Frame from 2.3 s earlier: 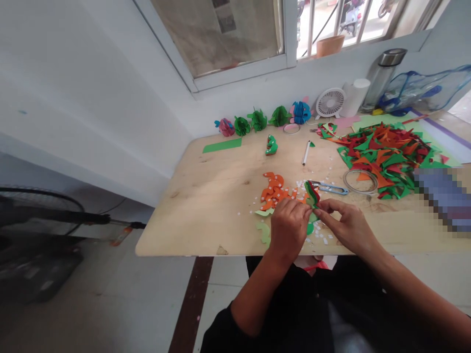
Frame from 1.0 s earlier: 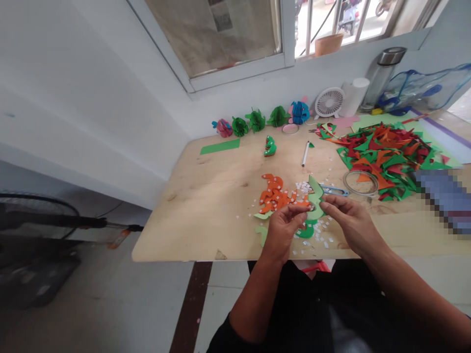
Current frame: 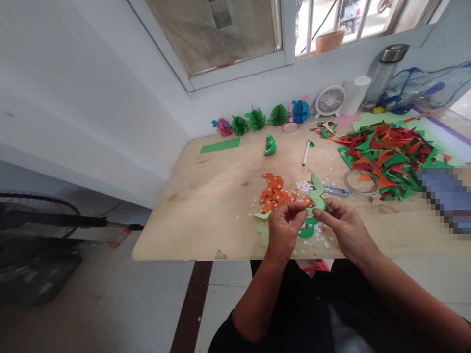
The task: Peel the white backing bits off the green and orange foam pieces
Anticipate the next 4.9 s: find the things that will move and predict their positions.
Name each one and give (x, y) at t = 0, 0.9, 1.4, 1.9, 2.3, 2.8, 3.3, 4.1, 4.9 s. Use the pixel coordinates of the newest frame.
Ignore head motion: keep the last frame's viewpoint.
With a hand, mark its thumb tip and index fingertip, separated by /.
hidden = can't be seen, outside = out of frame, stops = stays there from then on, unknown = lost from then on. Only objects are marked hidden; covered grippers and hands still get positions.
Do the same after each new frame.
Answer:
stack of wavy green and red foam pieces: (316, 194) (316, 194) (316, 194) (320, 197) (326, 197) (322, 198) (318, 195) (311, 192) (315, 207)
left hand: (309, 212)/(306, 209) (305, 212)/(306, 205) (307, 213)/(312, 211) (309, 213)/(311, 213) (313, 215)/(313, 211) (316, 216)/(314, 219) (309, 214)/(313, 213) (308, 214)/(311, 213) (312, 232)/(314, 231)
right hand: (312, 211)/(317, 211) (311, 211)/(311, 209) (311, 214)/(312, 213) (317, 216)/(319, 219) (321, 214)/(322, 216) (318, 219)/(319, 219) (312, 219)/(316, 214) (316, 219)/(315, 223) (318, 233)/(321, 244)

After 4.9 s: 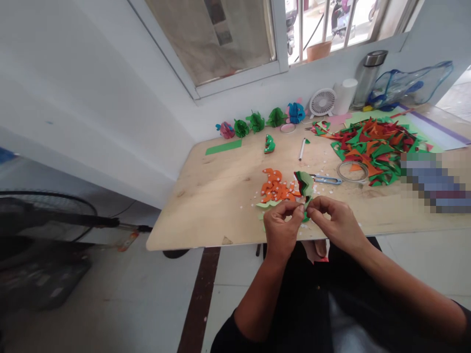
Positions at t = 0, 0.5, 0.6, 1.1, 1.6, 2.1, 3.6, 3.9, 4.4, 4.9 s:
stack of wavy green and red foam pieces: (305, 187) (307, 190) (310, 190) (310, 188) (298, 182) (300, 179) (305, 183) (321, 198) (328, 205) (326, 202)
left hand: (303, 208)/(305, 207) (306, 212)/(309, 213) (307, 212)/(310, 213) (305, 208)/(308, 209) (296, 200)/(299, 199) (295, 197)/(299, 195) (303, 194)/(302, 197) (318, 210)/(315, 216) (291, 220)/(295, 221) (266, 227)/(265, 227)
right hand: (309, 209)/(311, 218) (312, 215)/(311, 222) (313, 214)/(314, 222) (312, 211)/(310, 217) (306, 203)/(303, 208) (302, 197)/(302, 202) (324, 190)/(324, 186) (329, 197)/(319, 204) (334, 207)/(323, 212) (331, 206)/(321, 205)

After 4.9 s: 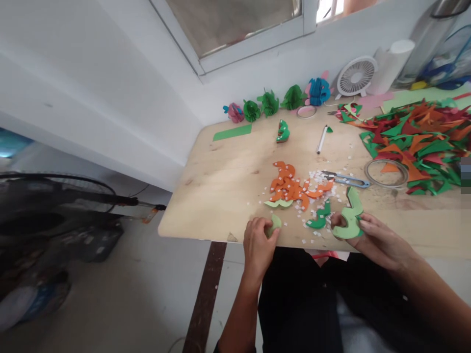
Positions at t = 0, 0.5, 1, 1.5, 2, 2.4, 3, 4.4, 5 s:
stack of wavy green and red foam pieces: (351, 216) (366, 237) (355, 231) (354, 219) (351, 225) (347, 228) (339, 217) (326, 237) (335, 233)
light green wavy foam piece: (274, 225) (333, 253) (329, 250) (311, 229) (339, 256) (349, 255) (334, 223) hidden hidden
left hand: (275, 230)/(274, 230) (318, 247)/(323, 244) (324, 245)/(324, 239) (314, 231)/(310, 216) (328, 242)/(320, 245) (348, 242)/(333, 242) (338, 217)/(327, 224) (322, 239)/(319, 239) (330, 236)/(329, 228)
right hand: (358, 223)/(344, 218) (372, 240)/(349, 230) (367, 239)/(342, 234) (362, 221)/(348, 217) (357, 229)/(344, 226) (350, 243)/(336, 238) (346, 235)/(326, 230) (331, 243)/(329, 238) (334, 236)/(334, 238)

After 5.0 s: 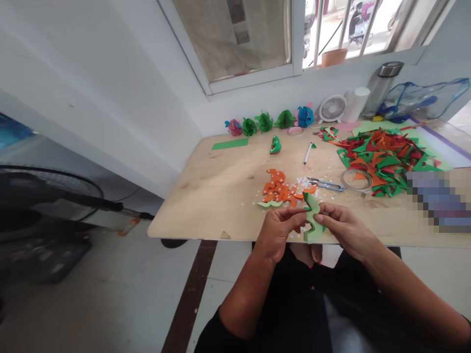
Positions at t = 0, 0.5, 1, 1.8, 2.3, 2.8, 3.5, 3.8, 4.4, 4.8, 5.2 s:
stack of wavy green and red foam pieces: (313, 216) (308, 216) (308, 210) (308, 209) (303, 204) (304, 202) (304, 200) (305, 196) (305, 200) stops
left hand: (309, 215)/(308, 212) (304, 215)/(305, 212) (307, 213)/(303, 206) (307, 204)/(305, 201) (302, 207)/(298, 207) (306, 204)/(300, 204) (303, 202)/(301, 201) (304, 204)/(303, 201) (307, 206)/(305, 203) stops
right hand: (312, 218)/(313, 223) (309, 218)/(311, 223) (306, 218)/(308, 223) (309, 214)/(311, 220) (308, 211)/(305, 203) (310, 210)/(306, 203) (313, 205)/(310, 199) (311, 207)/(310, 211) (312, 207)/(315, 213) stops

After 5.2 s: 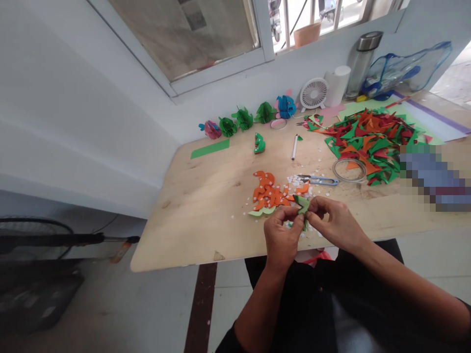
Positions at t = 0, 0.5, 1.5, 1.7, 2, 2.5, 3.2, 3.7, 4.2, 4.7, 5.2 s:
stack of wavy green and red foam pieces: (302, 207) (301, 209) (301, 212) (299, 211) (299, 210) (296, 209) (298, 208) (297, 212) (292, 207) (291, 204) (293, 212)
left hand: (303, 216)/(303, 213) (302, 218)/(301, 214) (300, 220)/(302, 218) (299, 219)/(298, 215) (300, 219)/(299, 216) (297, 217)/(295, 214) (296, 217)/(297, 215) (294, 215)/(291, 212) (291, 214)/(290, 211) stops
right hand: (311, 215)/(312, 220) (311, 217)/(311, 221) (308, 218)/(310, 226) (308, 217)/(308, 223) (307, 218)/(308, 222) (307, 216)/(306, 220) (304, 215)/(304, 221) (309, 212)/(309, 217) (302, 214)/(300, 219) (298, 211)/(298, 216) (307, 208)/(307, 212)

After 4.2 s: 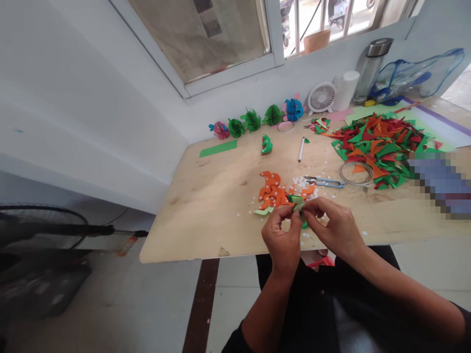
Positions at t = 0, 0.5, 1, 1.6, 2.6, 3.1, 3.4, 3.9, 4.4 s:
stack of wavy green and red foam pieces: (298, 205) (297, 203) (299, 211) (299, 205) (303, 213) (304, 212) (305, 213) (313, 223) (314, 229)
left hand: (297, 212)/(296, 209) (296, 210)/(296, 208) (296, 210)/(293, 209) (298, 215)/(299, 212) (300, 212)/(294, 212) (302, 212)/(295, 211) (302, 214)/(297, 213) (315, 222)/(313, 224) (302, 214)/(299, 210)
right hand: (308, 212)/(306, 217) (304, 209)/(304, 214) (312, 207)/(312, 211) (306, 213)/(306, 218) (330, 202)/(327, 205) (334, 204)/(326, 204) (329, 203)/(321, 191) (305, 210)/(304, 214) (303, 216)/(304, 224)

